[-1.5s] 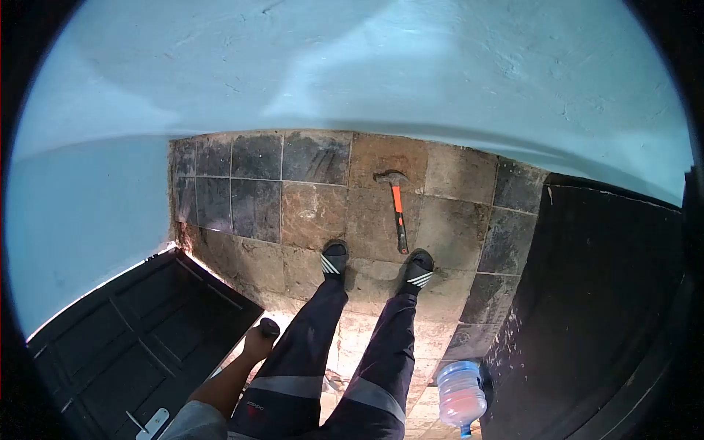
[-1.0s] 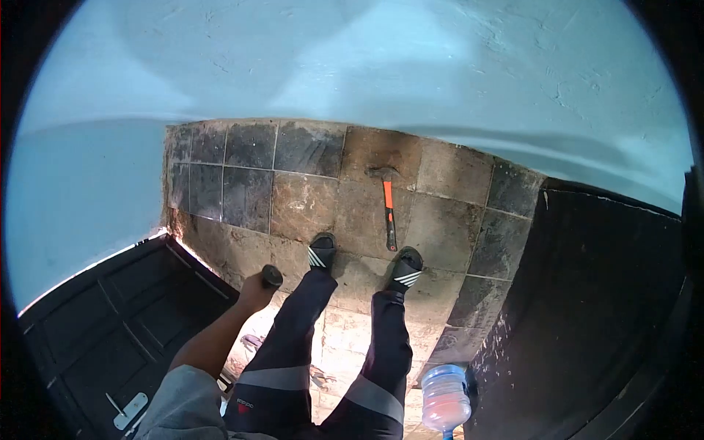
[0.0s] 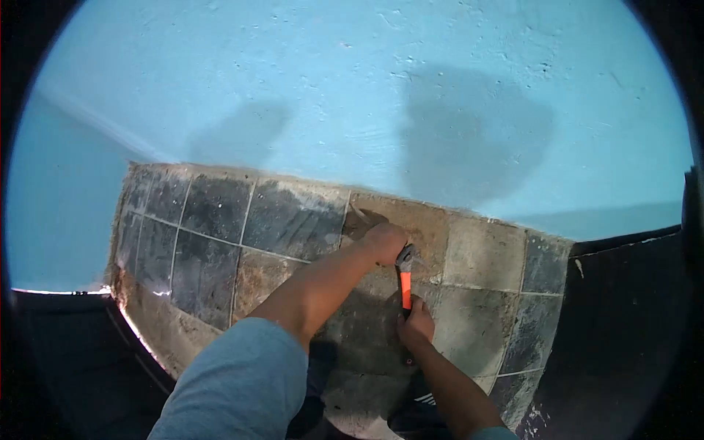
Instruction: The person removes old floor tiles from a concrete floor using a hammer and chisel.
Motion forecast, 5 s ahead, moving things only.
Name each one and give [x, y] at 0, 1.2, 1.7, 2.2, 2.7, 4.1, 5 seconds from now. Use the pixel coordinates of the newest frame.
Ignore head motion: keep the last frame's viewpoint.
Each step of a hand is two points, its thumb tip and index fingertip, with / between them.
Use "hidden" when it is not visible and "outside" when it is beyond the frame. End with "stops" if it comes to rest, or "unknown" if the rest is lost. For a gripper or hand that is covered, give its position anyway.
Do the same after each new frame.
orange and black claw hammer: [407, 305] [419, 305] [430, 287] [512, 303] [439, 302] [480, 298] [456, 307]
chisel with round black hand guard: [382, 236] [393, 204] [397, 217] [400, 221] [400, 230] [396, 213] [393, 229]
left hand: [389, 257]/[392, 252] [401, 219]/[399, 207] [404, 229]/[397, 220] [404, 222]/[405, 222] [405, 240]/[401, 230] [402, 227]/[400, 217] [399, 246]/[400, 233]
right hand: [400, 317]/[414, 300] [417, 286]/[414, 287] [430, 270]/[430, 273] [524, 283]/[518, 287] [444, 282]/[441, 287] [477, 279]/[485, 280] [452, 287]/[453, 287]

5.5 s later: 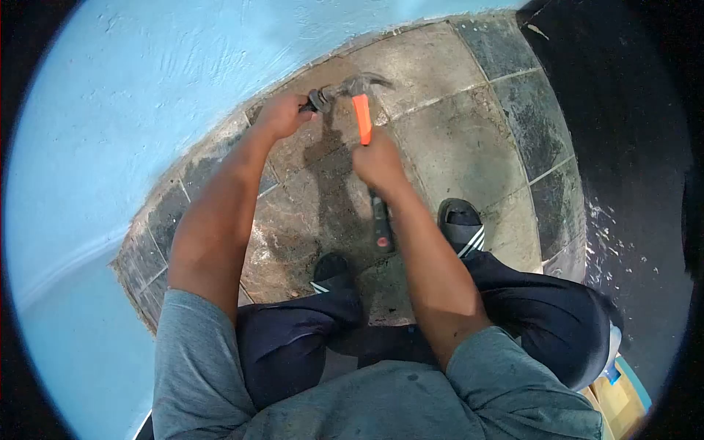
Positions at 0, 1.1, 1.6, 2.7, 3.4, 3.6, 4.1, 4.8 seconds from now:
orange and black claw hammer: [368, 156] [391, 144] [429, 125] [381, 157] [423, 133] [375, 171] [482, 129] [382, 172]
chisel with round black hand guard: [301, 108] [299, 114] [301, 112] [304, 117] stops
left hand: [315, 118]/[305, 110] [315, 123]/[308, 115] [316, 122]/[309, 113] [320, 127]/[311, 117] [321, 133]/[308, 125] stops
right hand: [359, 146]/[367, 139] [382, 130]/[384, 129] [419, 106]/[423, 106] [370, 143]/[376, 136] [410, 116]/[414, 115] [369, 157]/[374, 151] [476, 109]/[486, 112] [375, 157]/[372, 160]

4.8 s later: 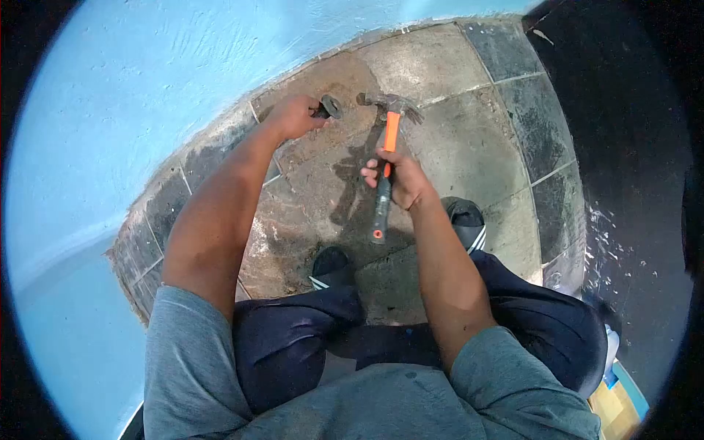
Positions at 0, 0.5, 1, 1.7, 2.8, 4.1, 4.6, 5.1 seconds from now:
orange and black claw hammer: [387, 165] [399, 161] [381, 172] [404, 135] [462, 93] [383, 147] [372, 148] [375, 145]
chisel with round black hand guard: [312, 111] [312, 112] [300, 127] [272, 86] [295, 84] [277, 96] [232, 112] [276, 101]
left hand: [324, 124]/[317, 114] [326, 125]/[311, 118] [305, 137]/[300, 126] [290, 90]/[286, 83] [308, 91]/[300, 85] [286, 100]/[279, 91] [243, 111]/[233, 108] [276, 104]/[275, 89]
right hand: [381, 149]/[378, 153] [389, 139]/[387, 151] [368, 157]/[373, 162] [393, 115]/[392, 128] [463, 59]/[453, 76] [372, 130]/[371, 141] [360, 126]/[357, 140] [363, 129]/[363, 141]

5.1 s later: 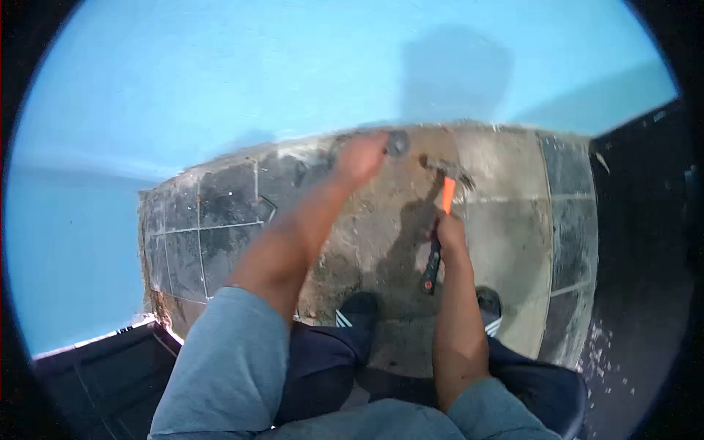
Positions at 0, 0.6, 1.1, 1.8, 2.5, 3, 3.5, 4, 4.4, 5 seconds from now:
orange and black claw hammer: [443, 222] [443, 220] [442, 220] [436, 219] [438, 222] [445, 219] [485, 192] [432, 183] [548, 163] [458, 200]
chisel with round black hand guard: [380, 151] [414, 176] [333, 134] [324, 156] [366, 147] [348, 132] [357, 137] [356, 138] [358, 139] [356, 132]
left hand: [379, 153]/[382, 140] [418, 183]/[420, 161] [342, 127]/[331, 128] [340, 150]/[331, 137] [380, 156]/[381, 142] [366, 138]/[367, 127] [372, 144]/[370, 135] [369, 144]/[362, 139] [370, 149]/[359, 145] [372, 141]/[370, 134]
right hand: [439, 205]/[435, 216] [440, 206]/[434, 216] [439, 206]/[435, 216] [434, 202]/[430, 211] [438, 206]/[433, 207] [443, 202]/[438, 204] [486, 173]/[489, 170] [426, 168]/[436, 152] [550, 136]/[563, 124] [454, 181]/[463, 171]

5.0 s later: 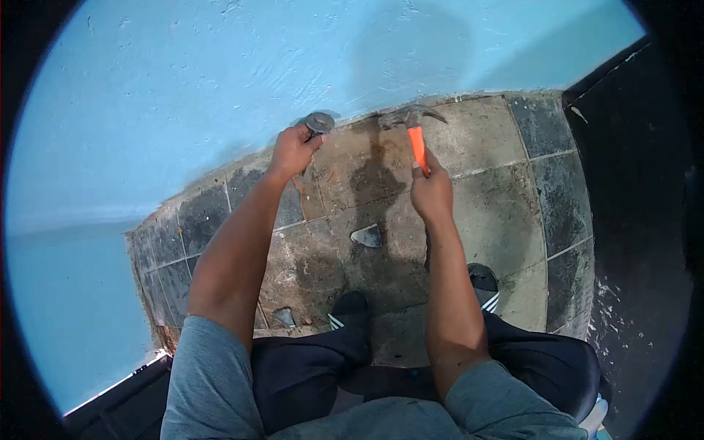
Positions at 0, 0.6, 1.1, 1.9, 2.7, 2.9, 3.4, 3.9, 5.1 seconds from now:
orange and black claw hammer: [425, 183] [426, 198] [422, 197] [460, 222] [397, 255] [413, 247] [390, 253] [442, 233] [407, 226]
chisel with round black hand guard: [308, 134] [318, 143] [345, 179] [349, 186] [348, 184] [344, 184] [342, 181] [338, 183] [338, 163]
left hand: [325, 140]/[323, 133] [334, 149]/[328, 143] [354, 192]/[351, 181] [368, 200]/[362, 189] [368, 197]/[364, 186] [367, 196]/[361, 185] [366, 193]/[360, 180] [358, 197]/[355, 183] [360, 174]/[355, 159]
right hand: [417, 164]/[426, 151] [419, 185]/[419, 186] [418, 181]/[418, 185] [456, 205]/[462, 204] [391, 246]/[401, 241] [410, 233]/[417, 230] [385, 243]/[393, 239] [442, 216]/[454, 214] [399, 214]/[408, 212]

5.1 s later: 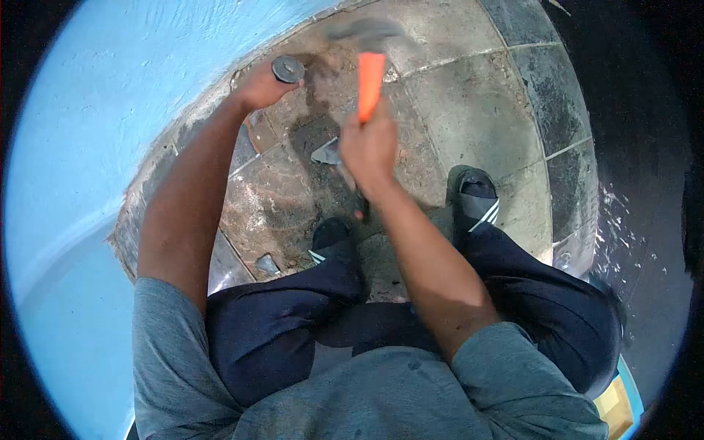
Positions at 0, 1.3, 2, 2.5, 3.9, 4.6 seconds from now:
orange and black claw hammer: [366, 129] [395, 103] [378, 67] [339, 117] [369, 50] [370, 90]
chisel with round black hand guard: [274, 80] [254, 71] [257, 75] [258, 75] [257, 64] [259, 70]
left hand: [302, 84]/[294, 72] [282, 66]/[272, 59] [283, 73]/[276, 63] [288, 74]/[281, 64] [275, 62]/[269, 52] [279, 69]/[272, 59]
right hand: [352, 116]/[364, 111] [381, 84]/[385, 79] [353, 31]/[365, 40] [321, 93]/[334, 100] [355, 14]/[361, 29] [355, 55]/[356, 68]

